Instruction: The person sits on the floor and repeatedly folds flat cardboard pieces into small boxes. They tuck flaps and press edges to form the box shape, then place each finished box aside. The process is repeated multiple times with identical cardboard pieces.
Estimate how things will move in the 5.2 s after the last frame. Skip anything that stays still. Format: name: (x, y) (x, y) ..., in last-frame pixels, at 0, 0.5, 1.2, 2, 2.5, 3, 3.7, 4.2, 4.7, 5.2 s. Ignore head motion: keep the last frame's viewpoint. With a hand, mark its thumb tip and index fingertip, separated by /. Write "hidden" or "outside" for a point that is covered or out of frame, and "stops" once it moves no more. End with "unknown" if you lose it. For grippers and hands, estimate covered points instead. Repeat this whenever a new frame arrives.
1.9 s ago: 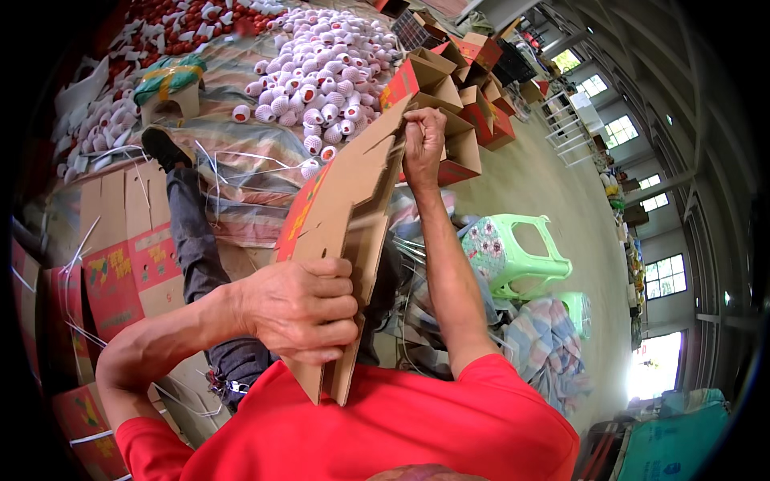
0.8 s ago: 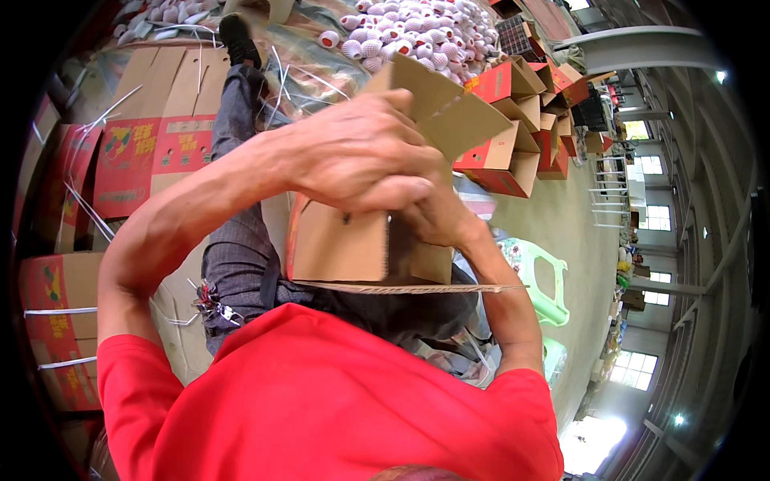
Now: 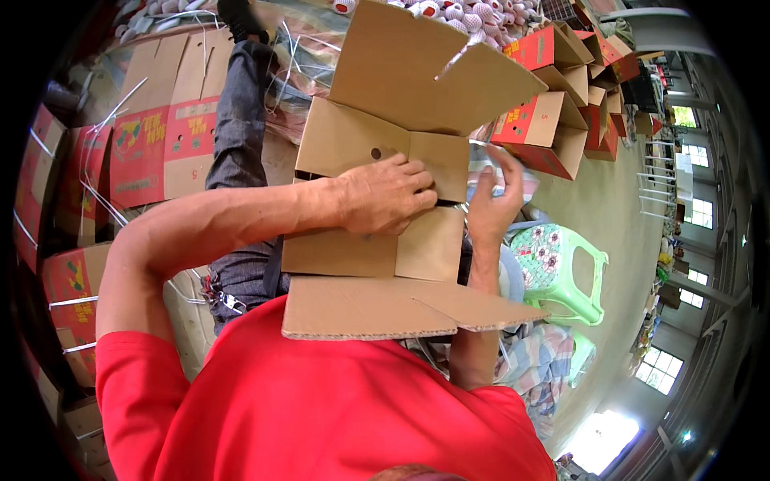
red and brown cardboard box: (391, 192) (384, 185) (370, 218) (369, 230) (367, 211) (373, 219) (367, 221) (378, 215) (382, 210) (379, 205)
left hand: (409, 217)/(420, 201) (412, 186)/(417, 183) (458, 180)/(456, 178) (345, 226)/(354, 218) (340, 283)/(339, 267) (314, 243)/(325, 226) (299, 260)/(322, 232) (319, 236)/(338, 213) (331, 266)/(338, 247) (353, 197)/(356, 154)
right hand: (480, 170)/(486, 151) (429, 174)/(435, 152) (370, 234)/(373, 199) (366, 243)/(368, 231) (367, 236)/(366, 225) (432, 251)/(438, 234) (402, 278)/(402, 272) (410, 263)/(414, 253) (409, 257)/(413, 246) (440, 244)/(439, 226)

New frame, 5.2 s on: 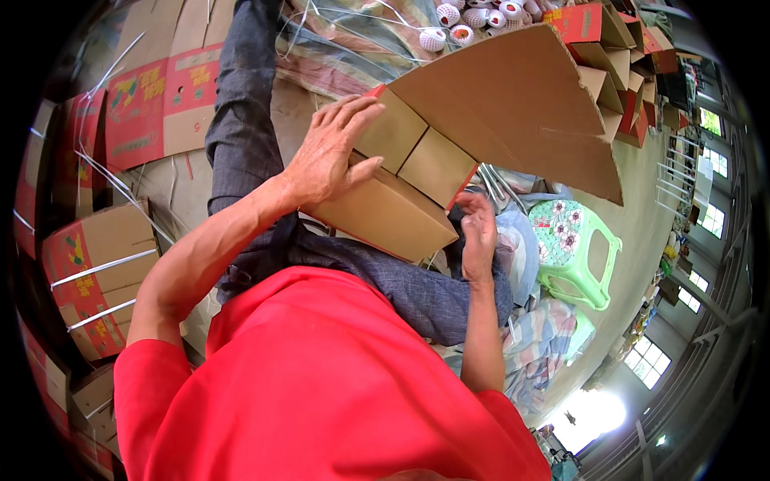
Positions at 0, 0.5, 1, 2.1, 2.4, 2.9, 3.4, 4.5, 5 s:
red and brown cardboard box: (403, 168) (404, 169) (407, 167) (403, 165) (396, 166) (390, 171) (386, 168) (374, 189) (380, 174)
left hand: (375, 159)/(381, 111) (379, 147)/(376, 89) (452, 38)/(458, 67) (424, 112)/(433, 92) (417, 109)/(426, 83) (390, 123)/(396, 96) (383, 120)/(389, 94) (358, 164)/(400, 134) (358, 201)/(394, 149)
right hand: (465, 215)/(464, 194) (431, 194)/(442, 183) (428, 196)/(431, 188) (416, 200)/(421, 189) (417, 198)/(426, 181) (428, 201)/(452, 176) (464, 172)/(481, 143) (431, 201)/(441, 160) (386, 205)/(415, 159)

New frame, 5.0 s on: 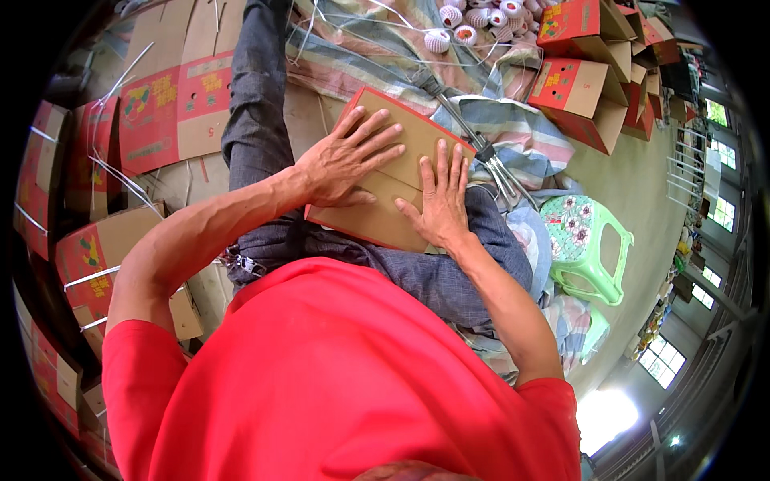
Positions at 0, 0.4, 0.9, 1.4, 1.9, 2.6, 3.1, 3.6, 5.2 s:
red and brown cardboard box: (391, 171) (407, 175) (400, 143) (381, 134) (368, 138) (385, 131) (369, 108) (718, 129) hidden
left hand: (370, 197)/(403, 146) (353, 131)/(343, 140) (381, 133)/(380, 109) (366, 218)/(376, 199) (342, 150)/(354, 128) (327, 154)/(306, 113) (308, 174)/(316, 164) unknown
right hand: (398, 201)/(425, 156) (439, 207)/(466, 166) (484, 196)/(466, 179) (439, 154)/(445, 138) (419, 154)/(435, 133) (451, 148)/(452, 138) (599, 154)/(606, 139) (609, 175)/(612, 170) (458, 167)/(463, 156)

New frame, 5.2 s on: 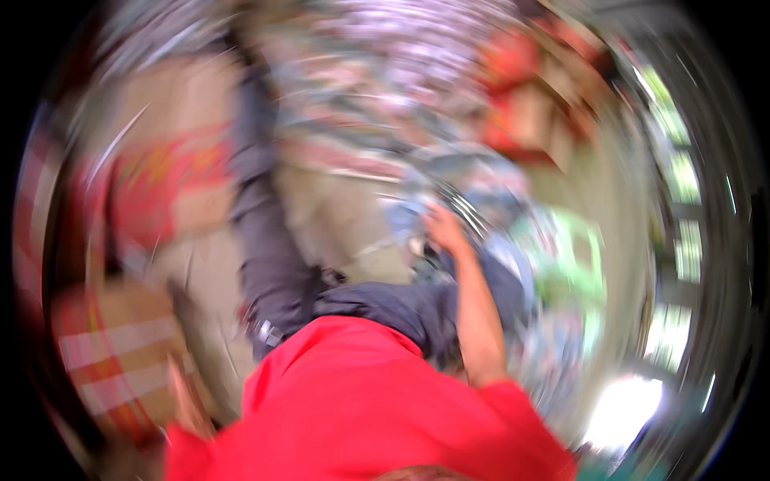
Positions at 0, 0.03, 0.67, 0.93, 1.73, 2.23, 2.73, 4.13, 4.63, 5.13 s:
red and brown cardboard box: (174, 150) (174, 150) (174, 150) (174, 150) (132, 163) (343, 91) (438, 107) (389, 156) stops
white plastic strap: hidden hidden (188, 313) (148, 227) stops
left hand: (166, 291)/(153, 303) (161, 308)/(150, 322) (219, 329)/(215, 337) (208, 243)/(203, 253) (119, 203)/(126, 186) (257, 230)/(269, 199) (309, 160)/(292, 137) (386, 148)/(398, 112) (390, 148)/(405, 122) (394, 157)/(410, 134)
right hand: (416, 217)/(417, 207) (416, 222)/(417, 212) (399, 214)/(399, 205) (398, 226)/(398, 218) (398, 228)/(397, 220) (525, 99)/(480, 68) (465, 210)/(468, 197) (421, 29)/(379, 38) (409, 25)/(368, 34) (420, 25)/(391, 33)

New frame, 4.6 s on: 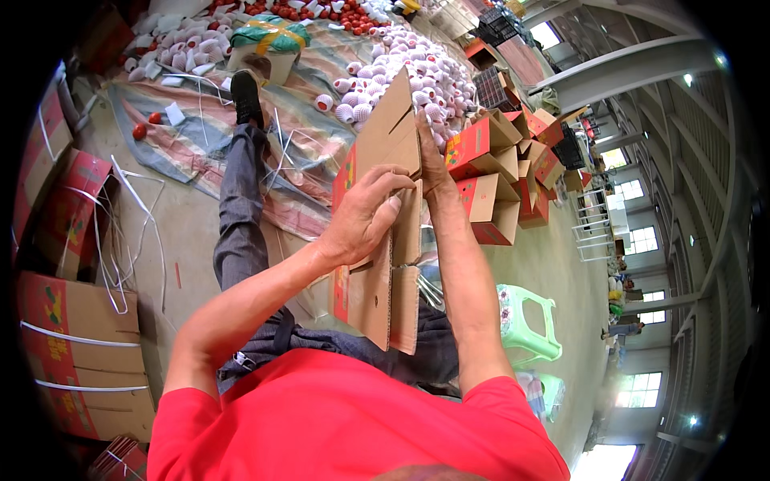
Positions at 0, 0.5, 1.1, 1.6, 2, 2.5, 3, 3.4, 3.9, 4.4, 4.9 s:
red and brown cardboard box: (383, 216) (387, 219) (401, 227) (371, 240) (363, 248) (360, 261) (353, 265) (349, 266) (344, 263) (350, 274) (346, 275)
left hand: (393, 204)/(408, 187) (394, 212)/(409, 197) (390, 303)/(371, 267) (409, 252)/(392, 230) (401, 257)/(388, 243) (350, 280)/(356, 264) (355, 268)/(357, 260) (325, 256)/(331, 214) (366, 266)/(372, 230) (339, 266)/(342, 231) (286, 282)/(297, 256)
right hand: (424, 111)/(390, 112) (432, 112)/(408, 115) (451, 155)/(439, 138) (427, 233)/(420, 195) (406, 260)/(385, 234) (379, 263)/(377, 253) (369, 251)/(359, 241) (357, 260)/(357, 232) (363, 262)/(357, 238) (371, 276)/(382, 256) (368, 290)/(362, 278)

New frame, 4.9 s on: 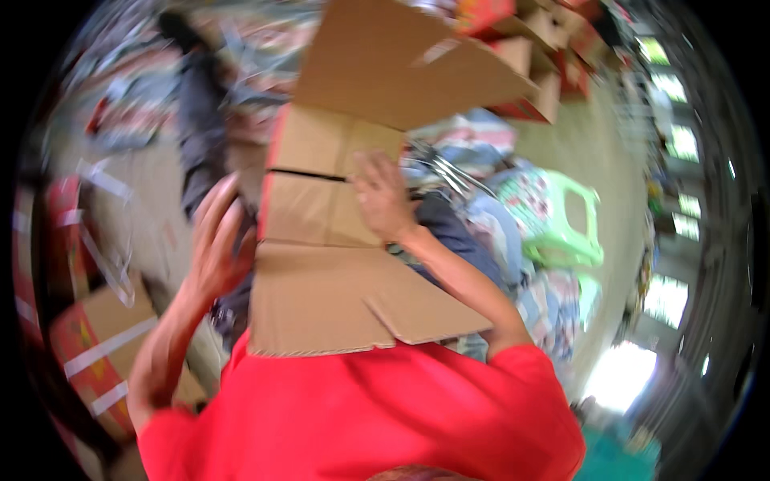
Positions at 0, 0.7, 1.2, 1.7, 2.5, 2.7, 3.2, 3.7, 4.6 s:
red and brown cardboard box: (337, 180) (346, 158) (339, 172) (330, 197) (344, 191) (348, 187) (348, 183) (342, 183) (355, 208)
left hand: (244, 228)/(238, 200) (297, 178)/(339, 162) (281, 237)/(314, 196) (281, 272)/(304, 229) (285, 219)/(304, 191) (277, 237)/(296, 209) (325, 218)/(308, 198) (317, 178)/(287, 124) (324, 231)/(330, 197)
right hand: (364, 195)/(355, 181) (352, 204)/(356, 174) (368, 183)/(377, 158) (386, 223)/(386, 214) (385, 220)/(387, 208) (385, 219)/(387, 208) (403, 214)/(398, 203) (379, 208)/(387, 192) (387, 212)/(391, 198)

